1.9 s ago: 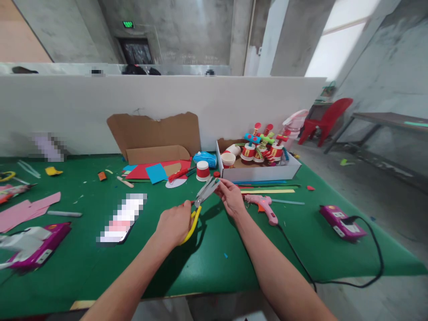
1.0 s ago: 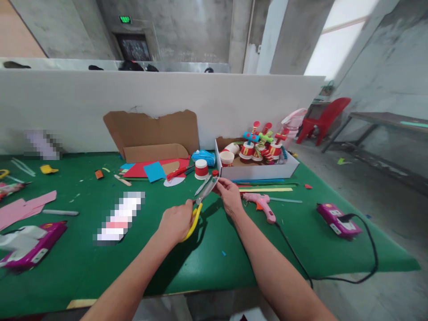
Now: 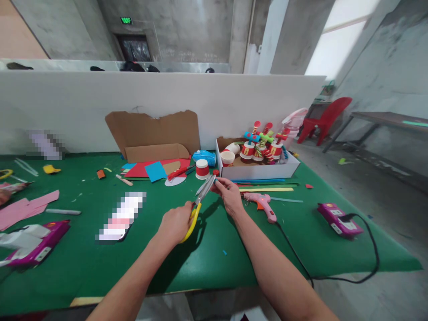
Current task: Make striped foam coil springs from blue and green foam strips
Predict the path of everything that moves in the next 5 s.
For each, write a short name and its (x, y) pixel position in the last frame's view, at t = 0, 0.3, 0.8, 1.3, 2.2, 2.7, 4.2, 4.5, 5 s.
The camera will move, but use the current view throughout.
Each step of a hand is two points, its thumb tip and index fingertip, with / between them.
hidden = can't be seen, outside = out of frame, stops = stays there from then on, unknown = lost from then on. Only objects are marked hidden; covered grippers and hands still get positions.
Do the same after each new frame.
red and yellow handled scissors: (197, 201) (169, 207) stops
small blue foam strip piece: (216, 178) (217, 181) (214, 188) (213, 189) (210, 191) (210, 189) (204, 185) (203, 184) (208, 191)
left hand: (190, 214)/(190, 210) (165, 215)/(159, 218) (166, 209)/(160, 210) (213, 204)/(217, 208) (204, 204)/(211, 204) (207, 193)/(209, 191) (203, 188)/(202, 183) (200, 185)/(199, 180) (206, 193)/(207, 185)
right hand: (215, 181)/(215, 178) (218, 180)/(217, 179) (229, 178)/(213, 179) (228, 179)/(212, 181) (225, 178)/(209, 181) (217, 179)/(207, 183) (207, 189)/(206, 183) (209, 188)/(208, 181) (210, 183)/(205, 188)

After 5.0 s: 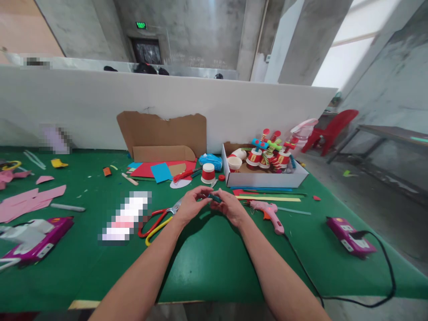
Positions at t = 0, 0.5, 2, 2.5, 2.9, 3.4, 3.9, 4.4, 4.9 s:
small blue foam strip piece: (214, 197) (212, 192) (209, 192) (207, 191) (207, 193) (208, 199) stops
pink hot glue gun: (268, 210) (268, 210) (268, 210) (268, 209) (272, 203) (249, 192) (237, 194) stops
left hand: (212, 199)/(213, 191) (209, 196)/(210, 186) (209, 194)/(208, 189) (206, 192)/(206, 186) (207, 193)/(207, 187) (209, 198)/(210, 192) (211, 200)/(211, 194) stops
right hand: (217, 189)/(211, 193) (215, 193)/(214, 192) (218, 188)/(217, 195) (270, 223)/(279, 226) (273, 217)/(276, 215) (246, 203)/(241, 203) (233, 205)/(234, 206) (231, 203)/(232, 201) (232, 203)/(231, 200)

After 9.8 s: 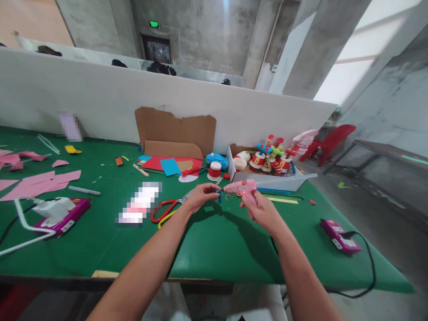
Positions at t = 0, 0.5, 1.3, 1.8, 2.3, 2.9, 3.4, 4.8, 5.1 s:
pink hot glue gun: (243, 189) (244, 189) (245, 189) (243, 190) (241, 190) (262, 191) (269, 205) stops
left hand: (221, 195)/(221, 190) (221, 195)/(221, 190) (222, 196)/(221, 191) (224, 198)/(223, 193) (224, 200)/(223, 195) (221, 194)/(220, 188) (218, 190)/(218, 185) (217, 189)/(218, 181) (214, 188)/(217, 183)
right hand: (243, 197)/(242, 202) (243, 199)/(243, 202) (244, 198)/(245, 203) (243, 199)/(242, 202) (242, 200)/(238, 195) (261, 198)/(258, 202) (270, 211)/(271, 219) (219, 184)/(217, 187) (220, 183)/(218, 187)

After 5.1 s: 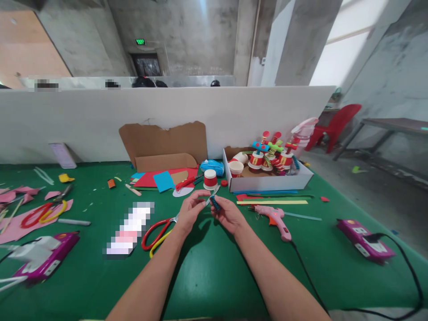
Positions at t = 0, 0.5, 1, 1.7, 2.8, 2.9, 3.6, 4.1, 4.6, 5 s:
left hand: (207, 202)/(210, 195) (207, 204)/(212, 198) (205, 207)/(218, 198) (203, 193)/(202, 194) (209, 199)/(211, 199) (208, 199)/(211, 198) (207, 199)/(211, 200) (207, 197)/(211, 196) (209, 200)/(215, 197) (210, 205)/(217, 199)

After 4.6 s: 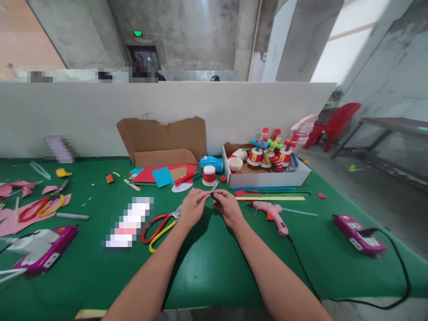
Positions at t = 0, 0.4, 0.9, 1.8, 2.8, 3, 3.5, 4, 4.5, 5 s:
left hand: (208, 195)/(214, 193) (209, 200)/(216, 194) (213, 202)/(220, 197) (203, 187)/(201, 193) (205, 191)/(200, 196) (205, 190)/(203, 195) (206, 195)/(213, 187) (207, 193)/(207, 194) stops

